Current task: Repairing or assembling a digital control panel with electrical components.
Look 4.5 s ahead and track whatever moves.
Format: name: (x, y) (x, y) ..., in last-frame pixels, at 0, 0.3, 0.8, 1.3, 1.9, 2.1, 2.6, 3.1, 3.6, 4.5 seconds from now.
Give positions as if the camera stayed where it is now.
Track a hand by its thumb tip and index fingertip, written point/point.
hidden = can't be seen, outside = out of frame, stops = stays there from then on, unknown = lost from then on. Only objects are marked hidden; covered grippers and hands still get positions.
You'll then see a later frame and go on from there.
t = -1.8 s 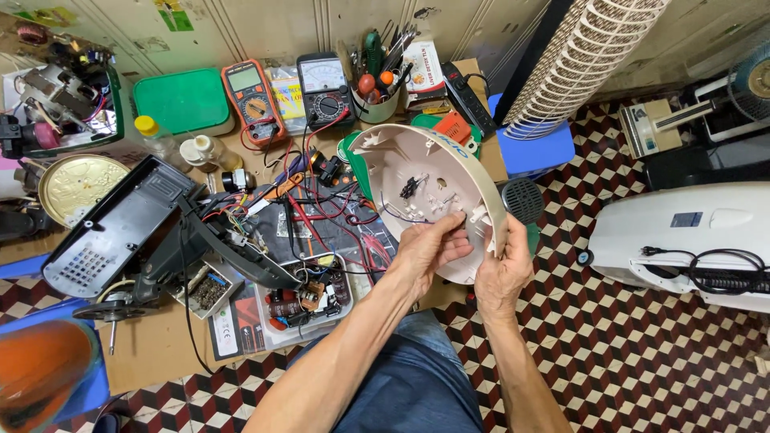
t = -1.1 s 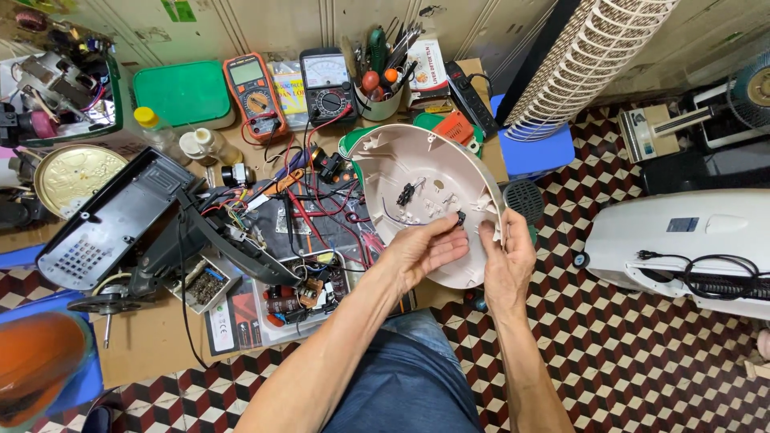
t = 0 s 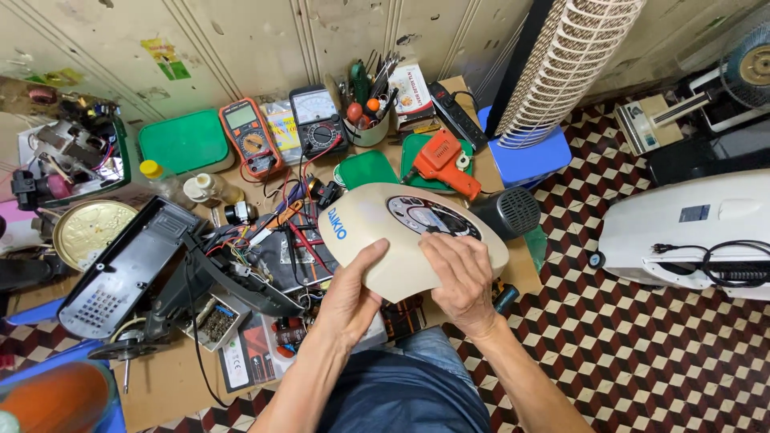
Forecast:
beige Daikio control panel housing: (409, 237) (387, 217) (384, 236) (360, 233) (228, 219) (315, 206) (363, 208) (362, 234) (365, 236) (357, 238)
small black switch with wires: (419, 225) (412, 223) (412, 259) (472, 191) hidden hidden hidden hidden hidden hidden
left hand: (378, 245)/(385, 233) (359, 267)/(359, 240) (357, 300)/(358, 264) (351, 288)/(346, 264) (284, 308)/(259, 282) (355, 307)/(325, 272) (308, 342)/(305, 322) (311, 283)/(311, 273) (322, 284)/(321, 279) (319, 297)/(316, 287)
right hand: (439, 271)/(428, 239) (438, 273)/(443, 233) (421, 268)/(414, 252) (472, 208)/(467, 198) (431, 191)/(422, 186) (428, 186)/(383, 190) (430, 177)/(401, 164) (414, 201)/(405, 179) (407, 226)/(415, 171) (397, 242)/(414, 168)

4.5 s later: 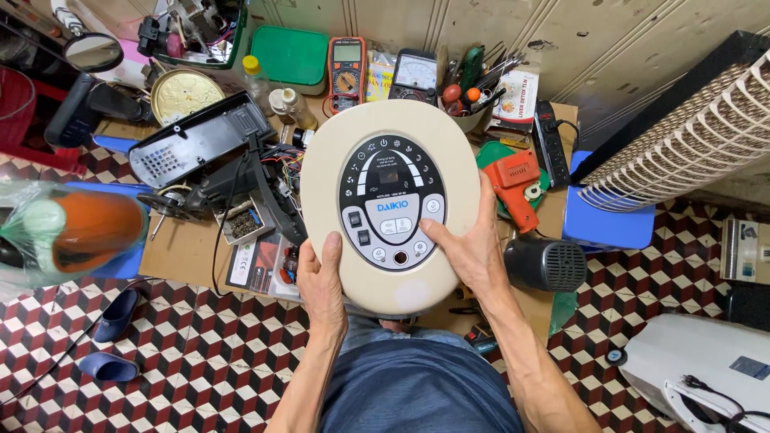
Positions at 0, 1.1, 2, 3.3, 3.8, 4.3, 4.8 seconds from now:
beige Daikio control panel housing: (390, 204) (385, 224) (296, 176) (385, 221) stops
left hand: (332, 237)/(334, 229) (322, 241)/(331, 236) (216, 202)/(232, 196) (288, 235)/(321, 221) (282, 235)/(309, 221) (281, 234)/(306, 219) (286, 230)/(313, 218)
right hand: (423, 226)/(474, 168) (437, 216)/(456, 173) (421, 222)/(419, 212) (454, 215)/(440, 207) (459, 225)/(447, 219) stops

